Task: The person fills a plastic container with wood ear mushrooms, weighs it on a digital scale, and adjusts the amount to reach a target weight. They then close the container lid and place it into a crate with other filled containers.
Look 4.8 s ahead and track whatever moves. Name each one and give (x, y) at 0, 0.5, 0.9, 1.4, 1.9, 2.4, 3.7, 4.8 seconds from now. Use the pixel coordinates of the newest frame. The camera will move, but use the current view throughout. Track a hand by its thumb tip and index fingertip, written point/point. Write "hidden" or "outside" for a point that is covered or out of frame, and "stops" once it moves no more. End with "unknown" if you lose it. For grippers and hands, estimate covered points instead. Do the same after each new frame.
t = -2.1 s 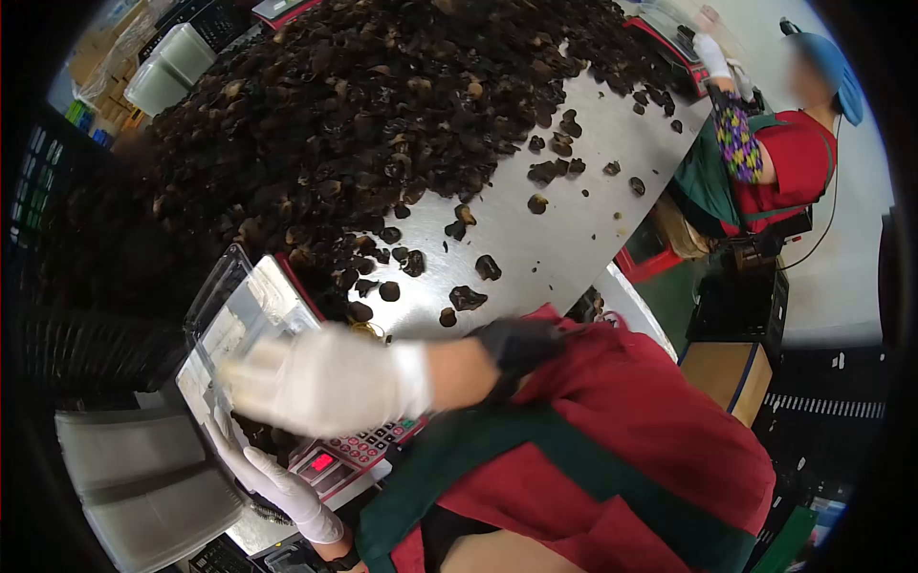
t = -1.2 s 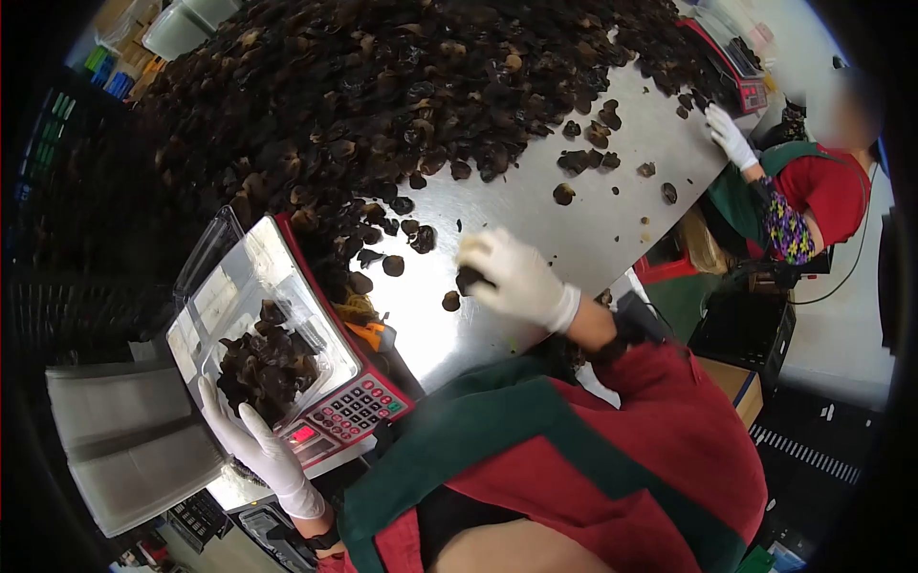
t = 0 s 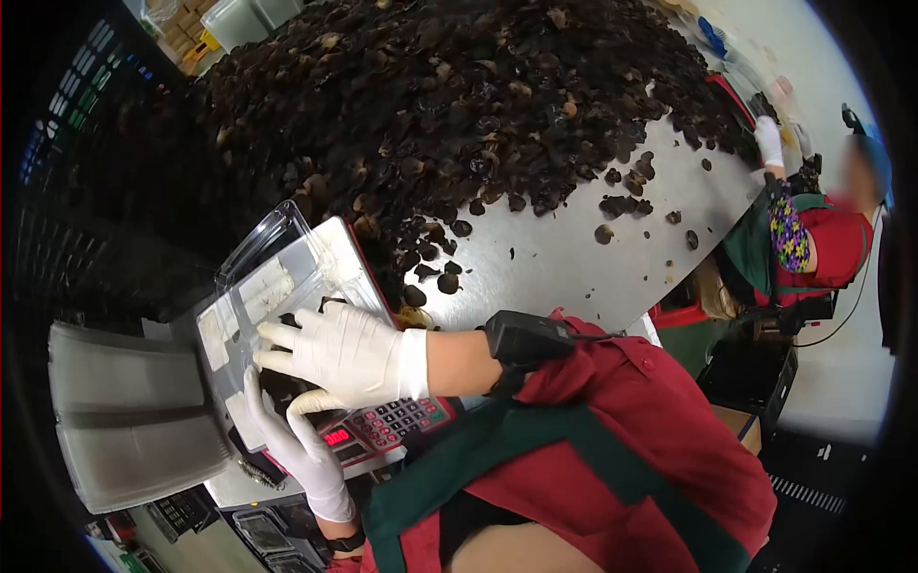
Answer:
clear plastic clamshell container: (301, 329) (301, 329) (301, 329) (301, 329) (301, 329) (301, 329) (301, 329) (309, 355)
handful of wood ear mushrooms: hidden (403, 190) (442, 196) (299, 311) (320, 315) (320, 315) (320, 315) hidden
left hand: (287, 406)/(249, 374) (236, 436)/(200, 413) (236, 439)/(203, 418) (235, 450)/(200, 425) (210, 429)/(173, 408) (191, 374)/(163, 343) (184, 353)/(167, 325) (284, 437)/(245, 400)
right hand: (301, 406)/(271, 352) (395, 193)/(388, 180) (423, 156)/(414, 159) (267, 361)/(251, 339) (308, 341)/(273, 305) (338, 294)/(312, 287) (441, 231)/(436, 223) (368, 339)/(354, 296)

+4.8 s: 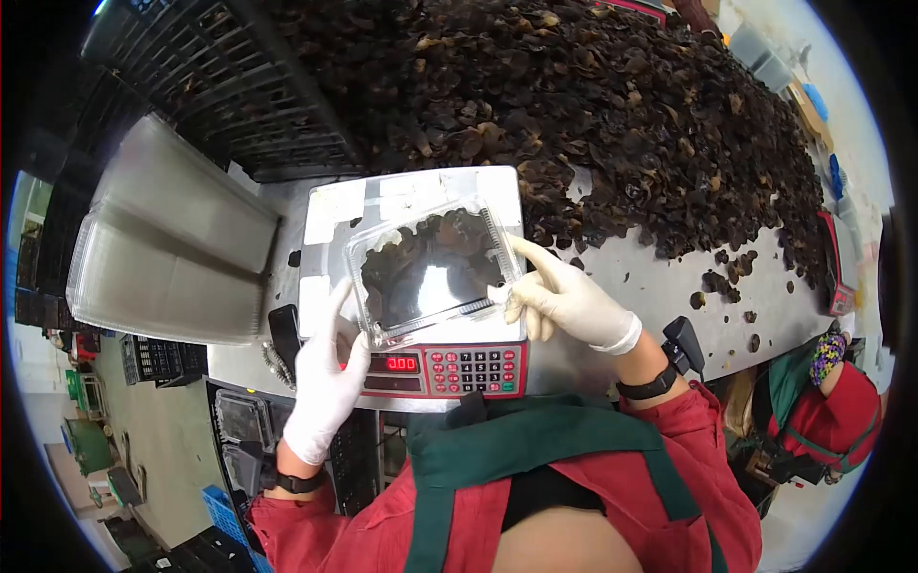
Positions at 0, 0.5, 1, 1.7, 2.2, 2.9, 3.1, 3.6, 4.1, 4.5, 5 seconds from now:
clear plastic clamshell container: (433, 272) (434, 295) (276, 407) (265, 517) hidden hidden hidden hidden hidden hidden hidden
clear plastic clamshell container: hidden hidden hidden hidden hidden (378, 249) (446, 240) (455, 247) stops
handful of wood ear mushrooms: hidden hidden hidden hidden hidden hidden (661, 207) (638, 199) (657, 192) (578, 179) (432, 297)
left hand: (363, 338)/(345, 283) (391, 366)/(353, 313) (288, 479)/(273, 451) (257, 499)/(261, 481) (85, 251)/(82, 251) (362, 333)/(371, 294) (454, 318)/(454, 270) (406, 335)/(404, 286) (390, 339)/(408, 311) (410, 348)/(427, 330) (405, 351)/(416, 331)
right hand: (517, 283)/(508, 241) (525, 320)/(512, 262) (391, 407)/(375, 332) (499, 335)/(477, 293) (600, 331)/(582, 308) (605, 315)/(596, 292) (658, 252)/(680, 212) (626, 197)/(633, 170) (657, 175)/(645, 177) (555, 173)/(532, 159) (443, 325)/(431, 273)

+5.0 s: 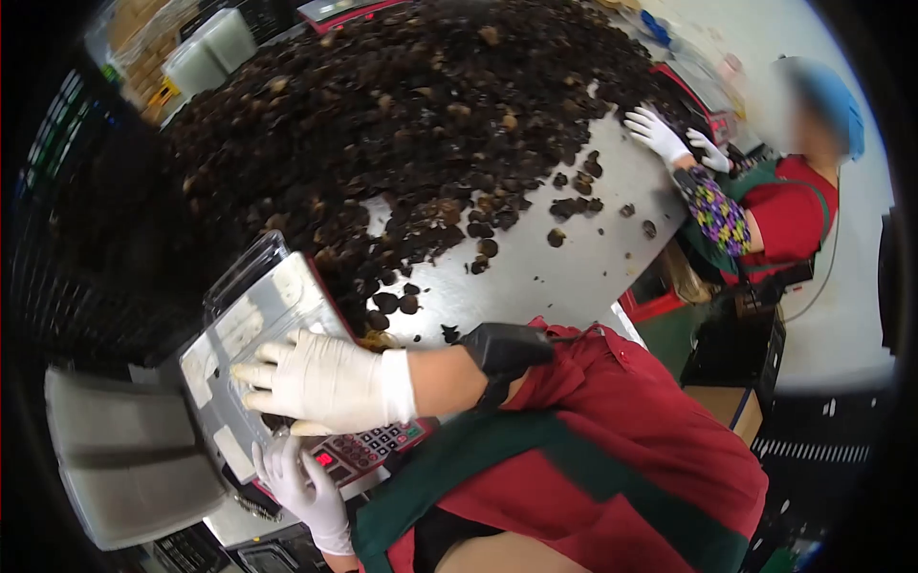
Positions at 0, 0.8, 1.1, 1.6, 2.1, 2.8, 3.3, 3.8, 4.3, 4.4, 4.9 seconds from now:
handful of wood ear mushrooms: (284, 408) (302, 385) (302, 385) (302, 385) (302, 385) hidden hidden hidden hidden hidden hidden
handful of wood ear mushrooms: hidden (442, 244) (360, 266) (391, 220) (325, 267) (299, 379) (299, 379) (299, 379) hidden hidden hidden
light brown wood ear mushroom: hidden hidden hidden hidden hidden hidden hidden hidden (456, 207) (456, 207) (496, 198)
left hand: (301, 456)/(296, 437) (302, 458)/(297, 436) (304, 460)/(299, 438) (303, 458)/(299, 438) (300, 460)/(279, 433) (296, 428)/(260, 396) (293, 428)/(249, 403) stops
right hand: (298, 429)/(259, 398) (437, 248)/(442, 236) (358, 286)/(338, 240) (379, 219)/(378, 219) (271, 256)/(264, 271) (439, 264)/(436, 224) (429, 231)/(426, 232) (402, 239)/(399, 236) (557, 274)/(549, 262) (519, 241)/(509, 221) (492, 196)/(487, 192)

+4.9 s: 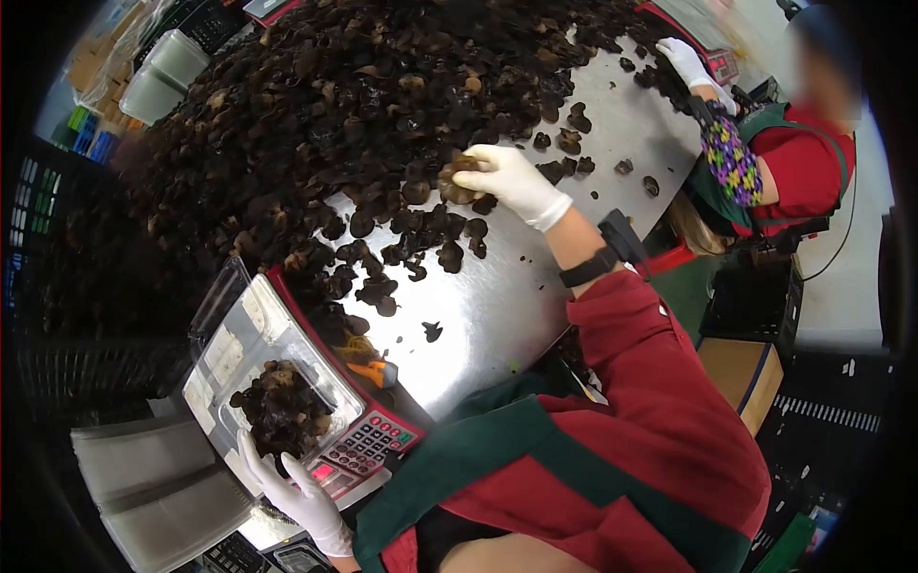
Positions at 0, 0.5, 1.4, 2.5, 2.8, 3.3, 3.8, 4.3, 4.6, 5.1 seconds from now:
light brown wood ear mushroom: (460, 178) (576, 266) hidden hidden hidden hidden hidden hidden hidden hidden
dark wood ear mushroom piece: hidden (450, 256) (548, 289) hidden hidden hidden hidden hidden hidden hidden
few dark wood ear mushrooms: hidden hidden (472, 231) (457, 216) (422, 210) (608, 243) (460, 214) (247, 440) (266, 406) hidden
left hand: (281, 455)/(241, 433) (280, 457)/(242, 434) (279, 456)/(241, 434) (279, 454)/(244, 434) (278, 455)/(244, 434) (279, 454)/(245, 431) (244, 508)/(202, 506) (232, 500)/(188, 493) (234, 470)/(199, 439) (264, 439)/(222, 412)
right hand: (455, 177)/(451, 171) (578, 269)/(564, 257) (567, 278)/(563, 272) (443, 221)/(430, 210) (425, 214)/(414, 201) (594, 257)/(586, 243) (446, 225)/(446, 221) (252, 464)/(233, 435) (272, 457)/(238, 428) (555, 175)/(534, 149)

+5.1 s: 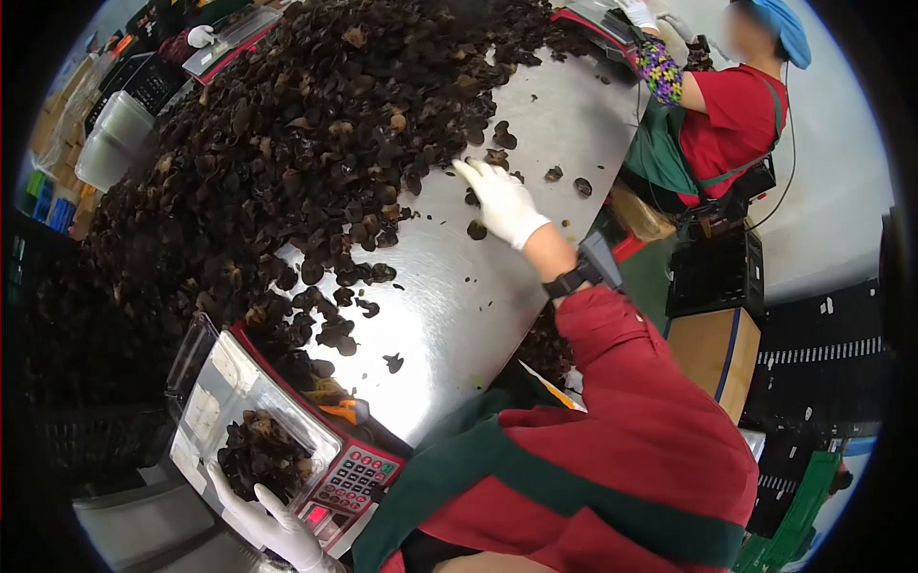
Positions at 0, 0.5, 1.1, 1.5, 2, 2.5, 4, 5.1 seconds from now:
clear plastic clamshell container: (251, 425) (251, 425) (251, 425) (251, 425) (251, 425) (251, 425) (262, 463) (231, 482)
handful of wood ear mushrooms: hidden (361, 230) (386, 224) (374, 231) (323, 264) (249, 488) hidden hidden
left hand: (252, 485)/(210, 466) (255, 496)/(209, 485) (244, 517)/(204, 504) (247, 545)/(210, 540) outside (250, 516)/(202, 502) (270, 542)/(242, 522) (194, 540)/(168, 504)
right hand: (485, 194)/(462, 173) (356, 243)/(346, 214) (373, 190)/(364, 211) (372, 194)/(346, 209) (308, 245)/(293, 242) (271, 486)/(227, 482) (295, 445)/(270, 397) (271, 470)/(273, 458)

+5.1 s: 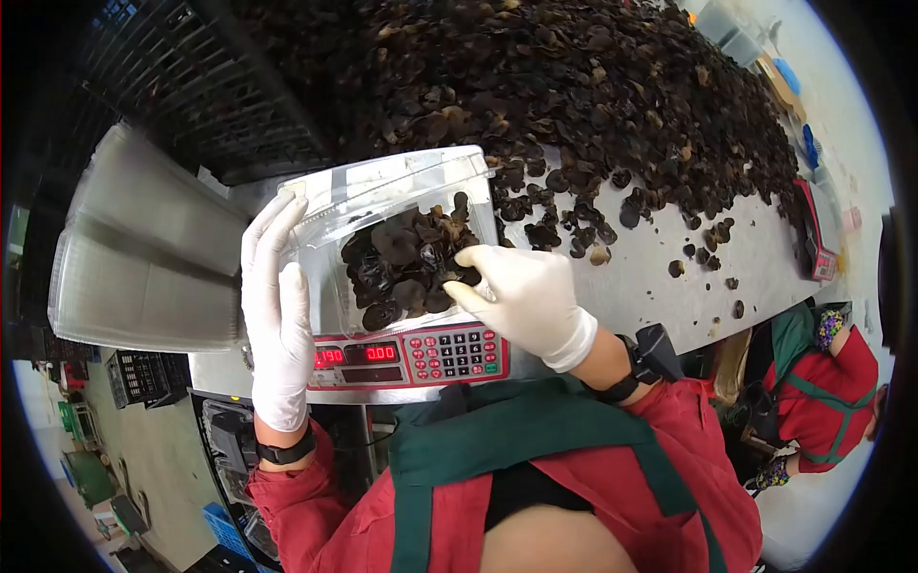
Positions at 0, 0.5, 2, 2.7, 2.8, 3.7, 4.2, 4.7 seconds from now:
clear plastic clamshell container: (407, 251) (420, 249) (414, 244) (408, 255) (407, 256) (393, 278) (369, 349) (254, 559)
dark wood ear mushroom piece: (462, 272) (595, 283) hidden hidden hidden hidden hidden hidden
left hand: (297, 259)/(299, 201) (286, 257)/(294, 207) (282, 239)/(293, 193) (349, 323)/(318, 280) (357, 321)/(331, 279) (297, 211)/(284, 175) (337, 361)/(325, 353) outside
right hand: (454, 279)/(473, 271) (611, 292)/(611, 294) (460, 243)/(450, 221) (491, 275)/(474, 233) (495, 272)/(476, 229) (555, 305)/(534, 299) (476, 342)/(462, 327) (432, 398)/(412, 380)

